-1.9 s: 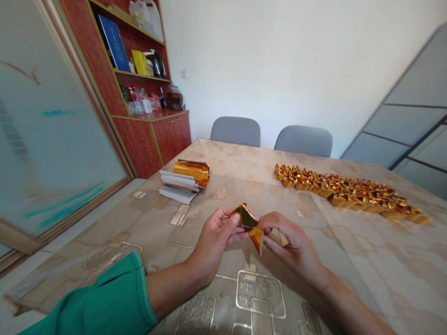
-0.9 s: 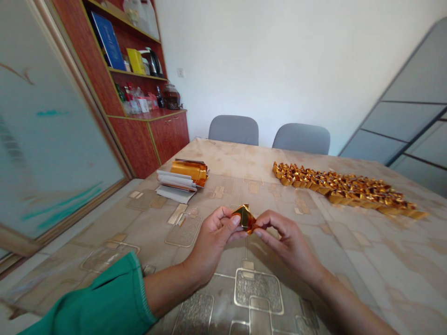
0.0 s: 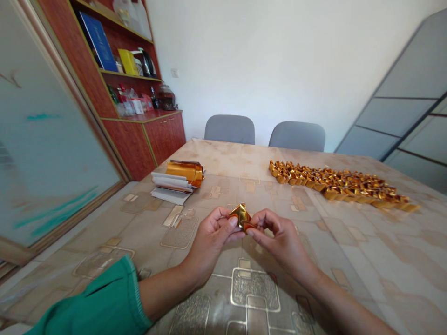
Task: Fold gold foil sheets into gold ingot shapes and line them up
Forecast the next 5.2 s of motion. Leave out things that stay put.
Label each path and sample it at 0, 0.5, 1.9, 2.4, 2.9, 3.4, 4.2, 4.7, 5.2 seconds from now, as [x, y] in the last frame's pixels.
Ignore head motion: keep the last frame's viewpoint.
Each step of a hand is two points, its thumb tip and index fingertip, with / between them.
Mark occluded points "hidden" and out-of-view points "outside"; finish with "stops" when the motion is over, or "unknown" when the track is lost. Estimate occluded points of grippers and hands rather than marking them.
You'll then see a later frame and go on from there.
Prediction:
right hand: [249, 229]/[252, 231] [248, 230]/[252, 234] [251, 226]/[256, 226] [250, 225]/[255, 227] [250, 224]/[251, 227] [248, 226]/[251, 225] [251, 222]/[256, 229] [249, 224]/[253, 231] [262, 218]/[252, 231]

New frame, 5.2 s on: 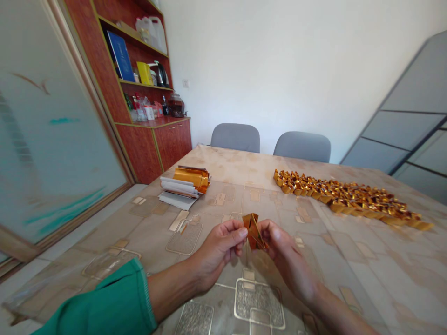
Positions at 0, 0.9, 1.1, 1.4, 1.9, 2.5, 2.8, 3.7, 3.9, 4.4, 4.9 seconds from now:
folded gold foil ingot: [253, 231] [258, 249] [256, 250] [257, 257] [254, 252] [253, 251] [253, 250] [253, 236] [251, 238] [251, 247] [247, 247]
right hand: [269, 228]/[258, 241] [265, 241]/[261, 252] [263, 242]/[259, 253] [264, 242]/[259, 255] [264, 242]/[258, 253] [259, 243]/[259, 252] [261, 245]/[258, 252] [260, 248]/[260, 245] [262, 250]/[259, 251] [259, 242]/[252, 246] [256, 250]/[251, 253]

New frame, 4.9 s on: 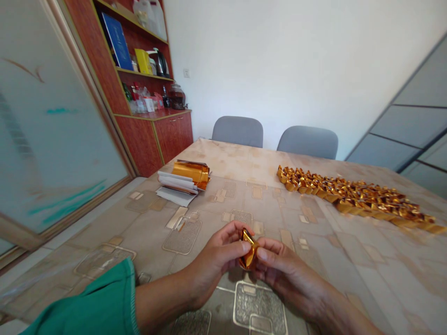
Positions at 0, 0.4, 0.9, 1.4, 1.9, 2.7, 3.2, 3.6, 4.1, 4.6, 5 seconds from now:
folded gold foil ingot: [248, 250] [247, 249] [245, 250] [248, 253] [249, 254] [259, 246] [261, 256] [255, 264] [258, 259] [256, 255] [250, 234]
left hand: [253, 248]/[251, 239] [249, 240]/[251, 234] [253, 247]/[253, 240] [256, 252]/[256, 241] [257, 254]/[259, 244] [252, 240]/[252, 232] [256, 248]/[255, 240] [261, 262]/[255, 247] [257, 253]/[255, 239] [255, 249]/[255, 239] [248, 235]/[243, 228]
right hand: [259, 254]/[253, 256] [258, 251]/[252, 254] [255, 251]/[252, 255] [259, 252]/[255, 256] [259, 243]/[258, 264] [264, 233]/[258, 247] [264, 242]/[262, 253] [259, 249]/[257, 260] [263, 247]/[258, 255] [262, 244]/[259, 254] [268, 232]/[260, 231]

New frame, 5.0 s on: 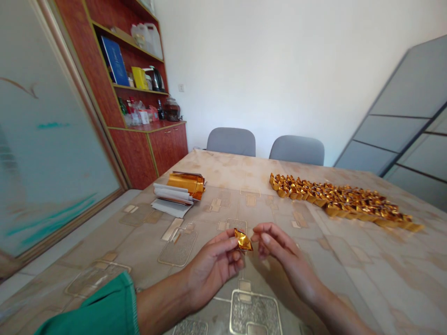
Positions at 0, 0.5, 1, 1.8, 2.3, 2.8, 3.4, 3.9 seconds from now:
folded gold foil ingot: [243, 240] [247, 242] [313, 212] [326, 206] [321, 206] stops
gold foil sheet with white back: hidden hidden hidden hidden hidden hidden [174, 185] [174, 170]
left hand: [242, 242]/[238, 236] [243, 240]/[239, 233] [244, 248]/[243, 238] [243, 248]/[243, 239] [217, 206]/[223, 203] [167, 187]/[173, 191] [165, 184]/[166, 183] [161, 175]/[161, 172]
right hand: [260, 238]/[253, 237] [247, 257]/[242, 243] [314, 218]/[309, 215] [324, 208]/[326, 210] [294, 218]/[289, 220] [276, 235]/[269, 240] [275, 236]/[268, 241] [273, 233]/[269, 239]

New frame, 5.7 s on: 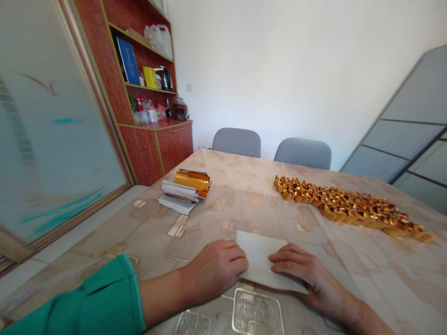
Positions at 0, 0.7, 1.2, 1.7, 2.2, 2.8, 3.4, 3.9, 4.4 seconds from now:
gold foil sheet with white back: [264, 260] [263, 250] [259, 250] [258, 249] [259, 246] [259, 247] [260, 247] [262, 244] [264, 247]
left hand: [245, 271]/[243, 273] [242, 258]/[250, 255] [237, 252]/[248, 252] [237, 248]/[246, 247] [248, 260]/[259, 255] [249, 291]/[263, 258] [251, 291]/[264, 260] [252, 285]/[264, 262] [248, 285]/[261, 260]
right hand: [283, 287]/[269, 275] [272, 244]/[277, 253] [272, 244]/[276, 251] [271, 242]/[276, 250] [271, 243]/[276, 250] [272, 242]/[276, 247] [273, 241]/[276, 248] [265, 261]/[260, 261] [288, 275]/[278, 267]

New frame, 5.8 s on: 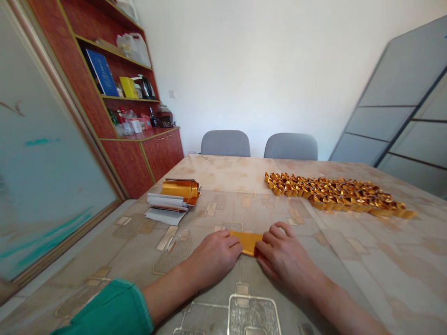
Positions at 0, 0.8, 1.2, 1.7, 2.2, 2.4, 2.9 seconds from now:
gold foil sheet with white back: [248, 243] [255, 252] [259, 256] [251, 254] stops
left hand: [239, 250]/[237, 255] [243, 268]/[242, 273] [241, 275]/[242, 280] [234, 268]/[234, 267] [234, 259]/[230, 259] stops
right hand: [257, 253]/[261, 257] [273, 261]/[273, 269] [297, 247]/[294, 257] [254, 267]/[257, 278] [258, 264]/[257, 273] [257, 264]/[256, 271] [257, 264]/[251, 262]

